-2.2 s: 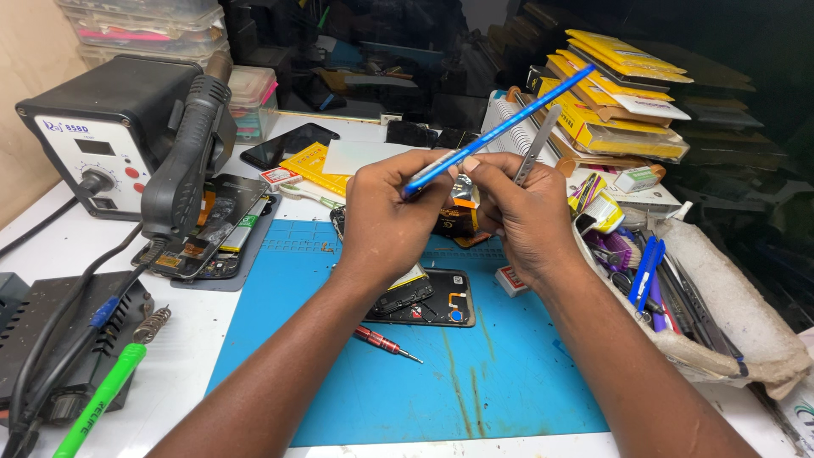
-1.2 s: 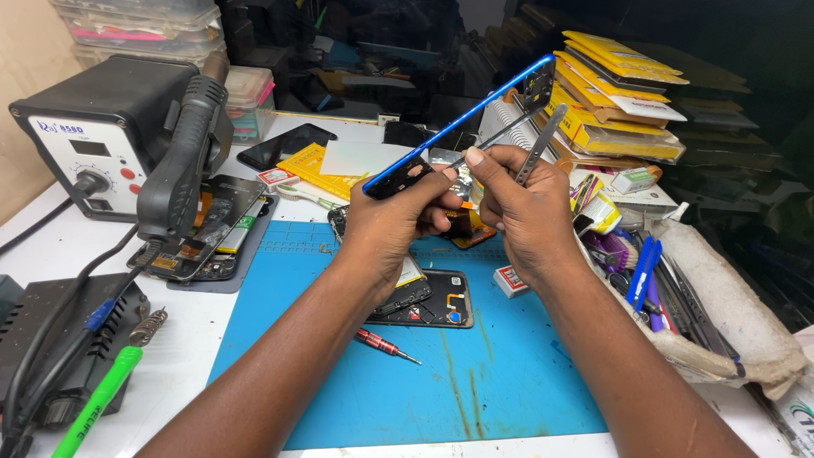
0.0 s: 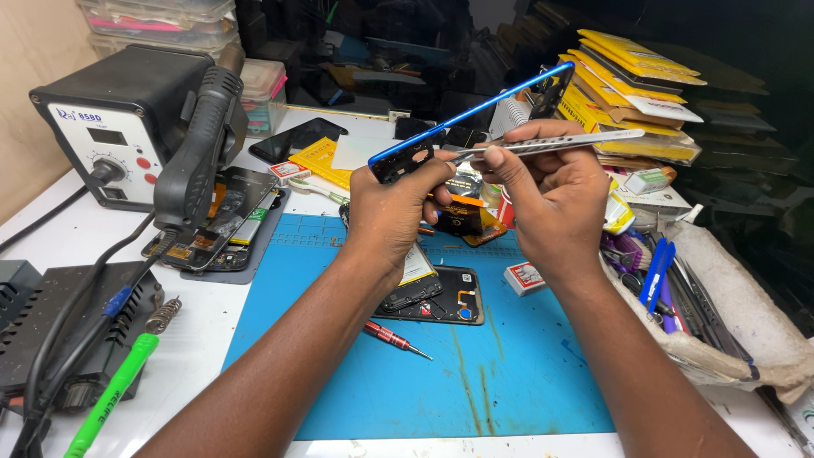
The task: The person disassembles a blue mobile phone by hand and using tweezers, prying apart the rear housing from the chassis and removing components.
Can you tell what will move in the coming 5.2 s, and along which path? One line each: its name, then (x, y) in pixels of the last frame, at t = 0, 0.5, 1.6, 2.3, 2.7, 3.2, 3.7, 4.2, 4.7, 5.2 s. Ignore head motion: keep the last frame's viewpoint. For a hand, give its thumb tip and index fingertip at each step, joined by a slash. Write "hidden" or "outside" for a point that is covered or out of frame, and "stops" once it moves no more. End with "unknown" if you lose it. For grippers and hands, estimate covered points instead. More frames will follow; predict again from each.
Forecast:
blue phone housing frame: (471, 125) (479, 126) (478, 122) (484, 125) stops
perforated metal tweezers: (547, 145) (550, 144) (552, 141) (552, 142) (556, 142) (561, 142) (562, 140) stops
left hand: (451, 168)/(455, 162) (453, 166)/(459, 160) (454, 165)/(457, 163) (457, 167)/(462, 158) (460, 167)/(463, 162) (462, 171)/(467, 168) stops
right hand: (497, 153)/(513, 138) (498, 154)/(517, 139) (500, 149)/(518, 136) (501, 151)/(518, 137) (503, 151)/(522, 137) (510, 150)/(529, 137) stops

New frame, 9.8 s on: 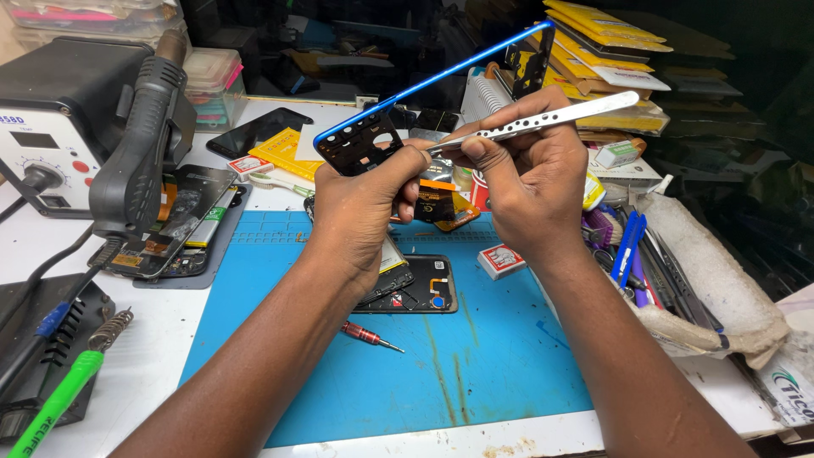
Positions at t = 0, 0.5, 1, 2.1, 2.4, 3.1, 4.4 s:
blue phone housing frame: (436, 99) (439, 99) (442, 102) (441, 101) (439, 100) (450, 100) (456, 100)
right hand: (474, 136)/(495, 124) (475, 133)/(498, 122) (475, 133)/(498, 122) (476, 133)/(497, 120) (476, 135)/(497, 122) (483, 128)/(504, 116) (487, 130)/(511, 116)

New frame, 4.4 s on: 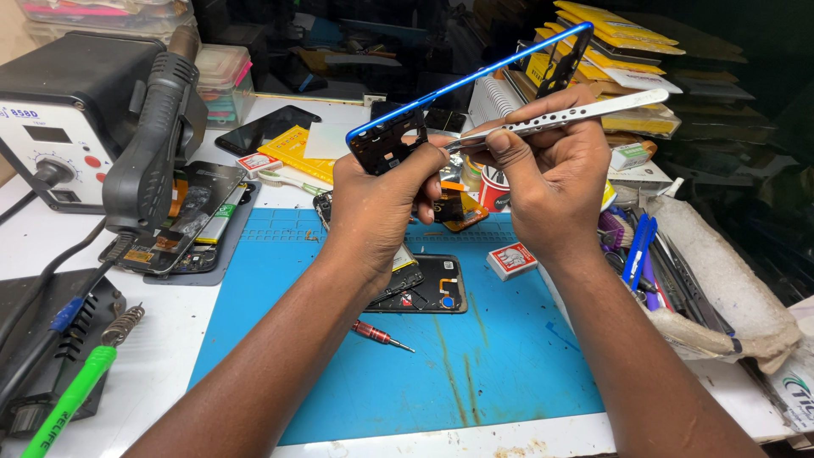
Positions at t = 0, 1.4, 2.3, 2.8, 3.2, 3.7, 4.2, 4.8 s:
blue phone housing frame: (469, 99) (467, 107) (465, 104) (460, 104) (461, 104) (460, 103) (462, 103) (487, 105)

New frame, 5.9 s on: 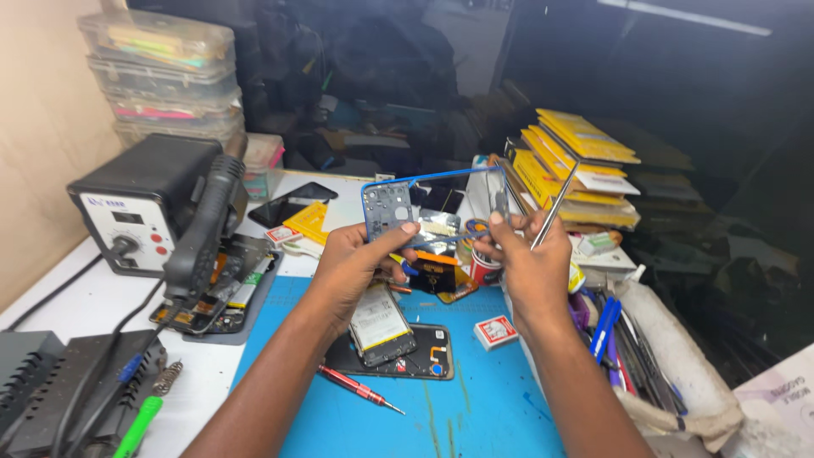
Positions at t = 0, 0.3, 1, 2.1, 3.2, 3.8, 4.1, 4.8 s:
blue phone housing frame: (435, 207) (420, 213) (437, 282) (437, 287) (437, 289) (390, 245) (370, 231) (416, 286)
perforated metal tweezers: (549, 219) (536, 220) (478, 217) (467, 224) (452, 221) (464, 240) (425, 285) hidden
left hand: (410, 228)/(411, 245) (378, 195)/(396, 217) (417, 237)/(421, 235) (416, 242)/(419, 240) (417, 240)/(418, 234) (348, 206)/(358, 207) (325, 196)/(340, 203) (378, 191)/(392, 241)
right hand: (498, 219)/(526, 226) (483, 227)/(513, 228) (442, 254)/(466, 256) (441, 254)/(469, 260) (436, 258)/(461, 259) (479, 232)/(480, 248) (434, 295)/(437, 286) (426, 268)/(420, 264)

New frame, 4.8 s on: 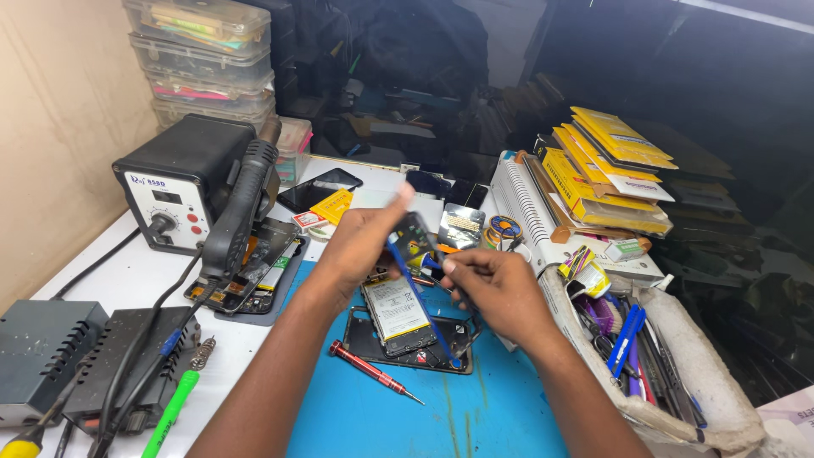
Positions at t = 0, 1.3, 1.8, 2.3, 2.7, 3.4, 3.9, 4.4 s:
blue phone housing frame: (435, 288) (446, 280) (458, 285) (467, 290) (459, 289) (457, 289) (461, 290) (463, 293)
left hand: (404, 195)/(414, 243) (464, 246)/(469, 238) (467, 252)/(466, 228) (464, 260)/(467, 229) (468, 257)/(472, 232) (469, 254)/(470, 233) (468, 258)/(465, 233) (470, 260)/(473, 235)
right hand: (445, 271)/(438, 266) (471, 245)/(464, 235) (472, 251)/(466, 239) (471, 256)/(468, 244) stops

